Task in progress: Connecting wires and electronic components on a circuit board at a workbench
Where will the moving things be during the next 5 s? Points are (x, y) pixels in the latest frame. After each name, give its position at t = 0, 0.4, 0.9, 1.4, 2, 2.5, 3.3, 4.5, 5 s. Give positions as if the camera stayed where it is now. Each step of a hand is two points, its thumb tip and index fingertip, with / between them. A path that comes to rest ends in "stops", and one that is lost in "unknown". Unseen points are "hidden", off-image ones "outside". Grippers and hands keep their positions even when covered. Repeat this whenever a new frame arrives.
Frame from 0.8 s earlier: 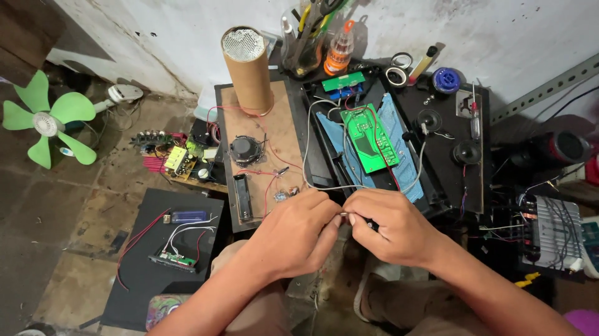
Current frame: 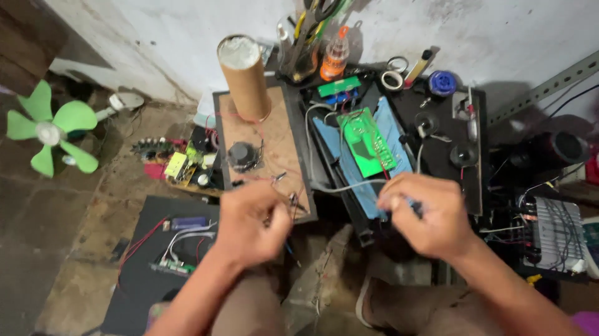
wooden speaker panel with cardboard tube: (260, 155) (260, 155) (260, 155) (260, 155) (260, 155) (260, 155) (260, 155) (256, 163) (242, 160)
red and black wire: (385, 173) (376, 158) (394, 194) (413, 166) (409, 197) (397, 224) (322, 268) stops
left hand: (286, 206)/(292, 212) (252, 173)/(259, 156) (329, 200)/(313, 143) (393, 164)/(403, 156) (421, 185)/(425, 181) (449, 225)/(450, 208) (342, 180)/(379, 152) (191, 148)/(195, 170) (178, 147)/(200, 160)
right hand: (385, 193)/(380, 214) (390, 175)/(370, 178) (387, 168)/(385, 152) (418, 151)/(413, 127) (407, 144)/(408, 134) (422, 139)/(421, 134) (432, 154)/(442, 138) (307, 209)/(309, 180) (303, 210)/(303, 171)

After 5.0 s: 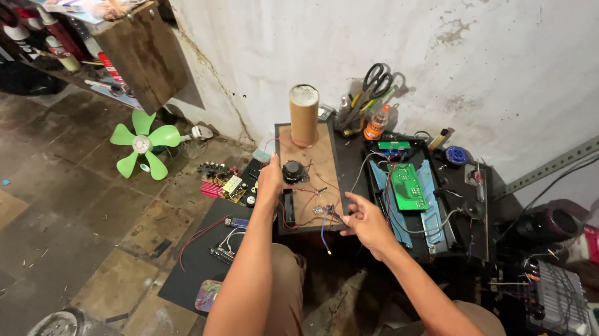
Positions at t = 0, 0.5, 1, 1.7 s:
wooden speaker panel with cardboard tube: (308, 175) (325, 163) (353, 164) (345, 176)
left hand: (276, 154)/(277, 171) (292, 143)/(300, 151) (311, 152)/(321, 156) (352, 138)/(342, 155)
right hand: (345, 220)/(348, 194) (368, 208)/(368, 179) (405, 179)/(391, 177) (388, 191)/(382, 184)

